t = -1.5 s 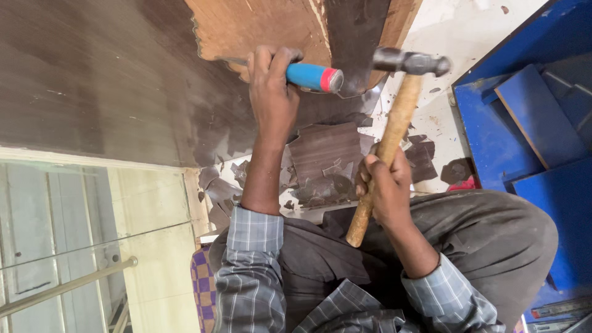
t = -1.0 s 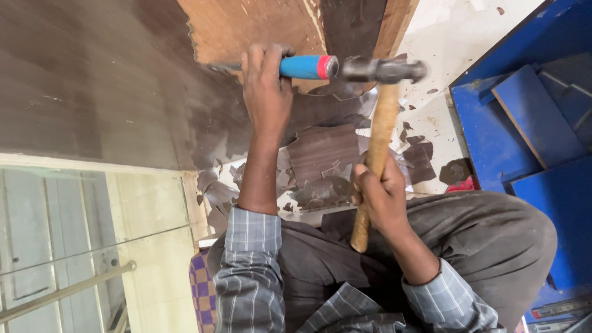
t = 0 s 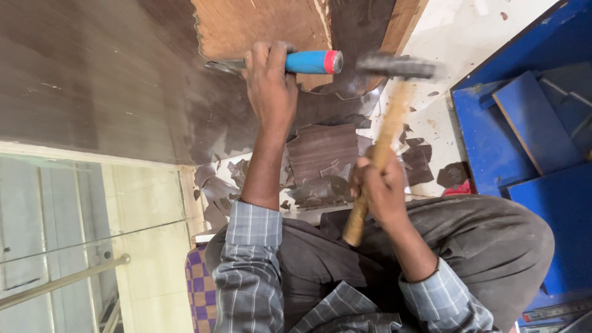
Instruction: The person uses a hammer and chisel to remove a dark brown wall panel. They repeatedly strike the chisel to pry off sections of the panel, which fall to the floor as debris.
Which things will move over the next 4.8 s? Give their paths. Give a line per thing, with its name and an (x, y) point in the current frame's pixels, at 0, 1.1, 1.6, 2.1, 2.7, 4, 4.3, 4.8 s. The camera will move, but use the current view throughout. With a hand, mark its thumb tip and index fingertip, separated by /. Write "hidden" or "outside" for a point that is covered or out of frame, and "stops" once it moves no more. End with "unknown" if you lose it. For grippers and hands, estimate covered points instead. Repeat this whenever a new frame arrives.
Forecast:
ball-peen hammer with wooden handle: (388, 132) (368, 143) (443, 122) (418, 69) (360, 92) (359, 141) (409, 124) (360, 119)
chisel with blue and red handle: (280, 63) (273, 104) (272, 52) (252, 38) (253, 56) (257, 106) (243, 70) (239, 68)
left hand: (287, 71)/(291, 52) (292, 92)/(282, 88) (273, 61)/(271, 36) (262, 45)/(247, 21) (264, 60)/(252, 42) (277, 95)/(259, 91) (258, 73)/(243, 54) (251, 70)/(239, 58)
right hand: (362, 159)/(365, 163) (356, 162)/(357, 161) (408, 150)/(411, 151) (387, 111)/(391, 113) (351, 127)/(359, 127) (349, 162)/(353, 163) (376, 158)/(379, 159) (341, 149)/(347, 143)

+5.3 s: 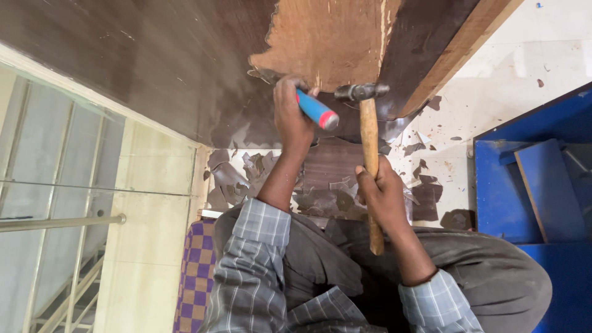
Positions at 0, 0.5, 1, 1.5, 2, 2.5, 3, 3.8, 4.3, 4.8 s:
ball-peen hammer with wooden handle: (371, 153) (389, 149) (394, 148) (411, 149) (393, 154) (402, 151) (398, 154) (392, 156) stops
chisel with blue and red handle: (298, 96) (309, 86) (309, 104) (358, 123) (366, 129) (374, 128) (371, 129) (365, 131) stops
palm-sized brown laminate fragment: hidden hidden hidden (271, 64) (271, 64) (264, 66) (270, 71) (277, 95) (293, 93) (296, 90)
left hand: (317, 91)/(303, 89) (312, 97)/(316, 76) (314, 112)/(319, 98) (362, 132)/(371, 121) (369, 133)/(387, 119) (282, 49)/(268, 66) (274, 61)/(278, 71) (283, 107)/(292, 110) (298, 109)/(305, 110) (302, 106)/(310, 106)
right hand: (358, 168)/(365, 174) (373, 164)/(376, 168) (380, 157)/(378, 161) (399, 150)/(394, 157) (371, 166)/(379, 161) (372, 169)/(383, 163) (370, 170)/(383, 165) (365, 170)/(377, 167) stops

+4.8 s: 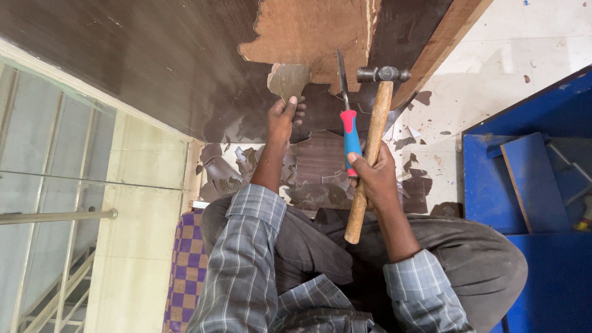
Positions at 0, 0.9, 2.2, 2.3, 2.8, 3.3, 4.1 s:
ball-peen hammer with wooden handle: (376, 139) (372, 140) (371, 142) (371, 142) (372, 142) (379, 146) (396, 142)
chisel with blue and red handle: (348, 117) (345, 120) (345, 121) (345, 121) (346, 122) (354, 121) (361, 130)
palm-sized brown laminate fragment: (288, 80) (281, 71) (298, 81) (299, 84) (315, 97) hidden hidden
left hand: (294, 97)/(302, 98) (276, 79)/(289, 84) (295, 96)/(297, 87) (297, 100)/(298, 88) (317, 111)/(307, 96) (337, 104)/(336, 84) (372, 142)/(381, 137)
right hand: (349, 155)/(362, 151) (348, 157)/(359, 151) (349, 156)/(360, 153) (348, 156)/(360, 153) (349, 158)/(359, 152) (354, 158)/(367, 154) (395, 143)/(383, 149)

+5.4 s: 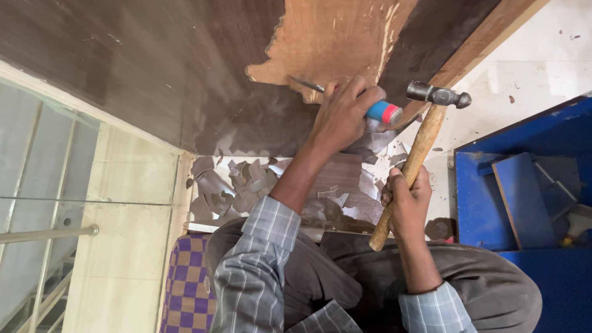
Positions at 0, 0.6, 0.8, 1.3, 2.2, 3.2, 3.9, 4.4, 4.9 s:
ball-peen hammer with wooden handle: (417, 155) (428, 154) (450, 165) (445, 162) (424, 155) (437, 163) (444, 181) (439, 174) (420, 178)
chisel with blue and red handle: (350, 101) (342, 94) (338, 86) (339, 86) (317, 85) (353, 105) (342, 101) (349, 104) (349, 100)
left hand: (364, 109)/(380, 95) (349, 103)/(363, 84) (347, 93)/(355, 75) (347, 94)/(356, 73) (325, 97)/(323, 71) (370, 115)/(380, 100) (354, 110)/(365, 93) (357, 115)/(374, 100) (359, 111)/(372, 96)
right hand: (394, 170)/(400, 172) (404, 175)/(407, 177) (414, 183)/(418, 179) (412, 183)/(412, 178) (399, 180)/(398, 178) (410, 182)/(410, 181) (410, 195)/(409, 197) (409, 189)/(408, 190) (390, 194)/(390, 195)

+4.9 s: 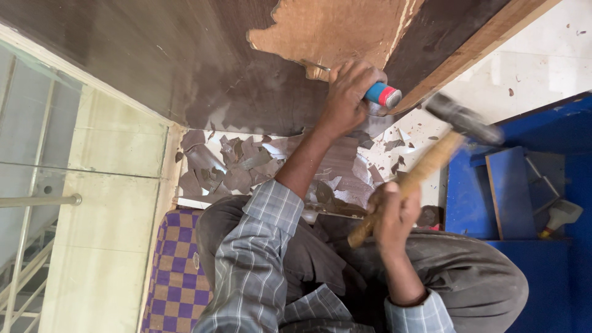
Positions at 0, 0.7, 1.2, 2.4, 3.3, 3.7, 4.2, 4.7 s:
ball-peen hammer with wooden handle: (425, 168) (443, 172) (460, 184) (439, 164) (391, 165) (423, 177) (434, 164) (435, 165)
chisel with blue and red handle: (356, 83) (355, 86) (357, 86) (352, 88) (343, 82) (345, 82) (345, 84) (354, 90)
left hand: (366, 96)/(382, 81) (363, 98)/(378, 81) (363, 100)/(380, 83) (357, 96)/(375, 83) (356, 93)/(367, 76) (350, 97)/(366, 78) (356, 98)/(368, 80) (366, 103)/(381, 88)
right hand: (393, 183)/(392, 185) (405, 187)/(402, 191) (418, 196)/(415, 195) (404, 184)/(404, 185) (372, 182)/(376, 186) (390, 184)/(390, 179) (403, 183)/(403, 183) (404, 183)/(404, 182)

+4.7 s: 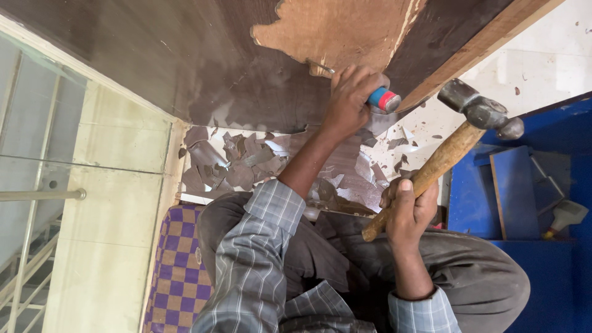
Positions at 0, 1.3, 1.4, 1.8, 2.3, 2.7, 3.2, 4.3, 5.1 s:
ball-peen hammer with wooden handle: (438, 163) (440, 171) (442, 170) (423, 170) (416, 176) (416, 166) (419, 165) (462, 142) (214, 185)
chisel with blue and red handle: (358, 86) (355, 85) (353, 85) (355, 85) (356, 84) (348, 87) (354, 89) (315, 37) (86, 152)
left hand: (369, 99)/(385, 84) (367, 97)/(378, 83) (365, 96)/(378, 81) (369, 95)/(380, 82) (367, 95)/(380, 81) (356, 98)/(372, 82) (369, 101)/(380, 89) (335, 41)/(317, 18) (125, 131)/(94, 123)
right hand: (407, 180)/(407, 180) (406, 186)/(406, 186) (407, 186)/(407, 186) (394, 183)/(394, 184) (386, 185)/(388, 183) (391, 182)/(392, 182) (393, 184)/(394, 175) (414, 172)/(424, 165) (217, 227)/(214, 191)

